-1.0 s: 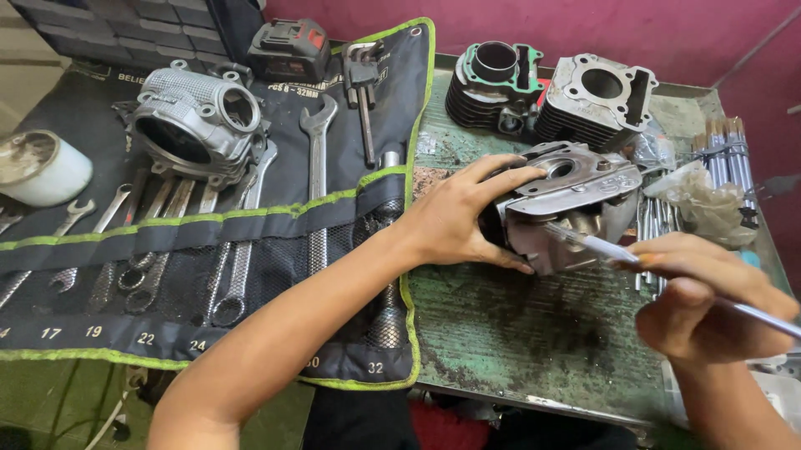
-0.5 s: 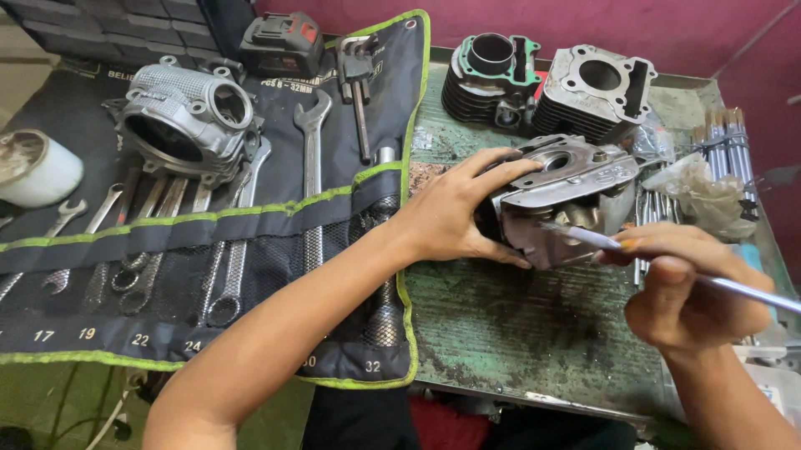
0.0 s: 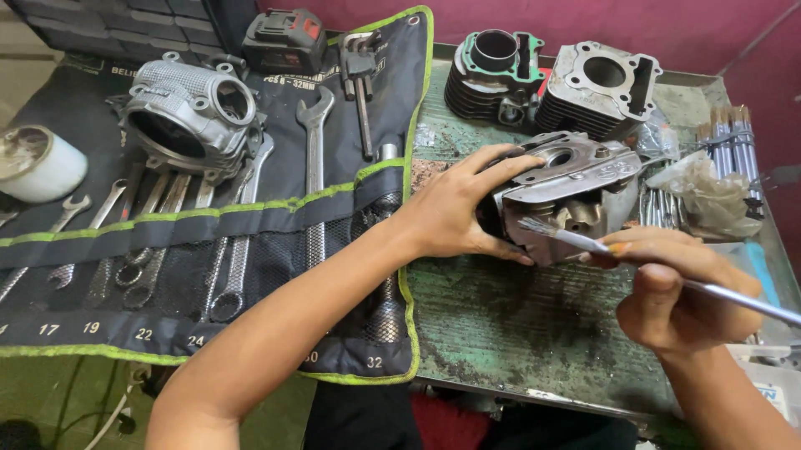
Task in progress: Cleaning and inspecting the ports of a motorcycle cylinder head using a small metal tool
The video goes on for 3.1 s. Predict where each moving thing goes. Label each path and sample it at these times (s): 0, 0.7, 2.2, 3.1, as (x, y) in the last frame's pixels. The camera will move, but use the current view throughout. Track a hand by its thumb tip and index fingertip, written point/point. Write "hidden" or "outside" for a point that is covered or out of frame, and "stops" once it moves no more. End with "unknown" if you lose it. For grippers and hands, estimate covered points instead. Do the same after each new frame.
thin brush with a lavender handle: (657, 271) (667, 255) (704, 221) (694, 219)
right hand: (657, 262)/(626, 248) (638, 231)/(623, 219) (693, 199)/(658, 205) (679, 194)/(640, 208)

